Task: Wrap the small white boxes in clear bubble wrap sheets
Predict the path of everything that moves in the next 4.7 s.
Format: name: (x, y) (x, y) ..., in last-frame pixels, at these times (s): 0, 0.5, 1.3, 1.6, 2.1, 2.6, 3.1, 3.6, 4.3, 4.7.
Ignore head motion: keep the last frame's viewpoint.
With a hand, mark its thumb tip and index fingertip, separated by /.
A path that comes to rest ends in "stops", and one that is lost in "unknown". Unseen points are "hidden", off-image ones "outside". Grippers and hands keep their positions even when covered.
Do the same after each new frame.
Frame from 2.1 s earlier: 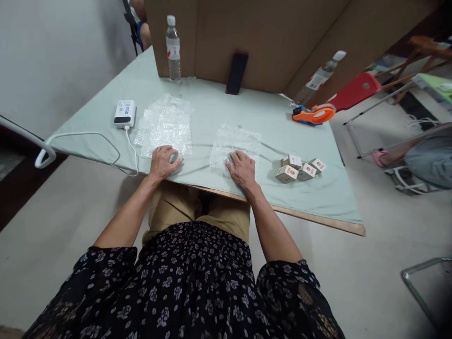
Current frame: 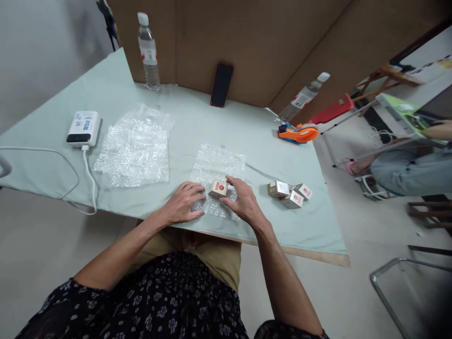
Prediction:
clear bubble wrap sheet: (218, 180) (219, 180) (222, 176) (221, 172) (222, 170) (220, 177) (219, 178) stops
left hand: (202, 210)/(206, 200) (199, 212)/(205, 204) (206, 198)/(209, 200) (211, 190)/(210, 191) (220, 184)/(217, 187) (217, 186)/(215, 189) (215, 187)/(214, 188) (214, 188)/(215, 183) (203, 183)/(204, 178) (197, 190)/(193, 179)
right hand: (221, 197)/(222, 178) (221, 192)/(221, 180) (221, 192)/(220, 178) (223, 197)/(222, 194) (224, 185)/(224, 189) (221, 186)/(221, 190) (231, 192)/(230, 190) (226, 197)/(228, 183) (217, 195)/(216, 186) (215, 198)/(216, 191)

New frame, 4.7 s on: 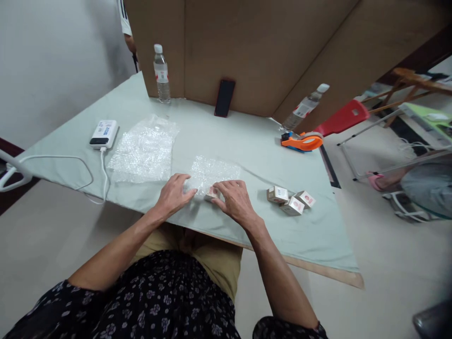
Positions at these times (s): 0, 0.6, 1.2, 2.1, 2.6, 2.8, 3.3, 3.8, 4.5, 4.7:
small white box with red logo: (210, 193) (212, 194) (212, 194) (213, 194) (218, 195) (217, 195) (217, 196) (218, 198) (213, 193) (216, 192)
clear bubble wrap sheet: (213, 179) (213, 178) (213, 179) (223, 178) (225, 185) (224, 185) (223, 184) (223, 183) (221, 180) (220, 179)
left hand: (194, 188)/(191, 178) (193, 185)/(185, 182) (192, 187)/(183, 182) (210, 185)/(209, 184) (214, 192)/(215, 193) (214, 193)/(218, 194) (213, 193)/(218, 193) (214, 194)/(218, 195) (215, 195)/(219, 176) (216, 191)/(219, 179)
right hand: (211, 197)/(213, 191) (212, 197)/(211, 190) (211, 195)/(211, 192) (212, 196)/(212, 195) (247, 200)/(251, 193) (233, 203)/(246, 196) (228, 198)/(233, 202) (227, 191)/(229, 197) (218, 197)/(213, 189) (219, 198)/(213, 191)

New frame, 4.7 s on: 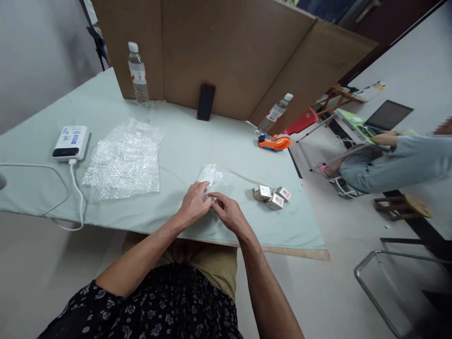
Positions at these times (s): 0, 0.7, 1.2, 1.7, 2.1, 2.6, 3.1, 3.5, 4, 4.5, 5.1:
clear bubble wrap sheet: (211, 185) (209, 185) (209, 185) (209, 185) (209, 186) (205, 196) (205, 203) (207, 197) (204, 191) (202, 196) (202, 200)
left hand: (209, 197)/(210, 184) (208, 199)/(214, 186) (208, 200)/(215, 184) (211, 200)/(215, 197) (209, 199)/(214, 195) (206, 194)/(201, 182) (200, 207)/(207, 188) (203, 197)/(204, 196) (204, 194)/(201, 178) (207, 196)/(203, 178) (205, 198)/(202, 178)
right hand: (213, 204)/(206, 197) (223, 165)/(224, 171) (218, 174)/(222, 176) (211, 172)/(218, 176) (212, 168)/(213, 172) (208, 193)/(205, 192) (204, 210)/(202, 198) (209, 199)/(206, 190) (206, 200)/(208, 181) (206, 200)/(209, 185) (208, 187)/(208, 190)

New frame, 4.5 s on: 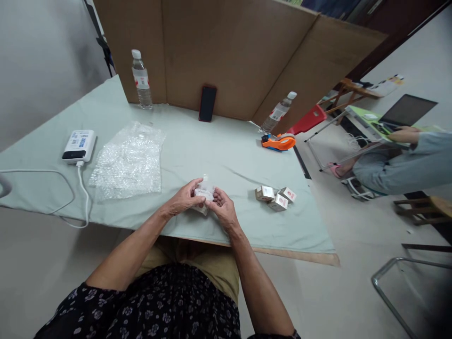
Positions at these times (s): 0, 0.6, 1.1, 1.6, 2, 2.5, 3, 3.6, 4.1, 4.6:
small white box with red logo: (202, 201) (202, 203) (202, 201) (202, 203) (203, 205) (201, 204) (201, 200) (225, 159) (240, 159) (241, 164)
clear bubble wrap sheet: (203, 197) (202, 200) (203, 197) (202, 201) (203, 202) (201, 203) (201, 198) (225, 159) (240, 159) (240, 164)
left hand: (207, 197)/(204, 179) (205, 198)/(203, 179) (204, 197)/(203, 179) (204, 199)/(204, 179) (204, 196)/(203, 180) (201, 195)/(201, 182) (198, 194)/(200, 181) (191, 207)/(198, 199) (191, 207)/(198, 201) (176, 209)/(182, 203)
right hand: (206, 200)/(210, 186) (208, 187)/(209, 190) (202, 204)/(210, 186) (208, 187)/(208, 187) (206, 191)/(206, 194) (198, 210)/(198, 199) (201, 206)/(199, 199) (226, 160)/(224, 156) (238, 161)/(238, 157) (207, 173)/(205, 166)

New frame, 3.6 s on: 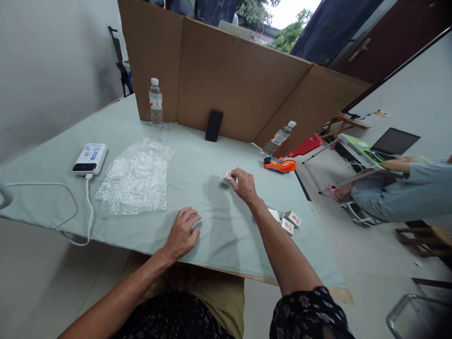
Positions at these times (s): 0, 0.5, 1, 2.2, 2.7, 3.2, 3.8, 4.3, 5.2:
small white box with red logo: (230, 179) (244, 180) (245, 185) stops
clear bubble wrap sheet: (230, 179) (244, 180) (244, 185) stops
small white box with red logo and blue label: (273, 216) (273, 216) (273, 216) (273, 220) (218, 218) (196, 219) (198, 217) stops
clear bubble wrap sheet: (136, 180) (136, 180) (136, 180) (198, 216) (197, 215) (194, 215) (197, 210) (198, 211) (197, 207)
left hand: (195, 228)/(203, 219) (195, 228)/(202, 222) (181, 230)/(187, 224) (178, 235)/(176, 226) (173, 231)/(176, 227) (171, 242)/(175, 224) (184, 230)/(188, 231) (182, 234)/(185, 235) (189, 226)/(189, 229)
right hand: (230, 180)/(229, 176) (242, 182)/(241, 178) (212, 192)/(210, 186) (271, 226)/(275, 214) (217, 224)/(218, 211) (193, 225)/(195, 211) (193, 224)/(195, 212) (197, 216)/(198, 215) (198, 218)/(198, 204)

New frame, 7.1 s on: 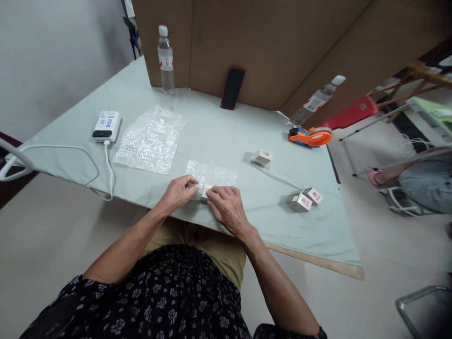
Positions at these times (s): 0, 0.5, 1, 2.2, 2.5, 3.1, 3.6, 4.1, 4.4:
small white box with red logo and blue label: (207, 192) (205, 193) (206, 194) (213, 196) (212, 196) (213, 197) (210, 196) (213, 196) (214, 201)
clear bubble wrap sheet: (210, 182) (209, 180) (214, 180) (219, 185) (217, 185) (215, 182) (215, 184) (215, 186) (213, 189)
left hand: (197, 187)/(198, 185) (190, 186)/(181, 180) (200, 186)/(196, 187) (209, 192)/(211, 193) (210, 193)/(210, 193) (209, 194)/(211, 194) (211, 197)/(212, 176) (210, 195)/(214, 180) (210, 196)/(219, 185)
right hand: (210, 200)/(205, 195) (207, 199)/(203, 192) (208, 196)/(204, 195) (227, 197)/(238, 190) (225, 196)/(233, 205) (216, 191)/(214, 196) (214, 199)/(210, 192) (229, 184)/(220, 174) (218, 176)/(215, 179)

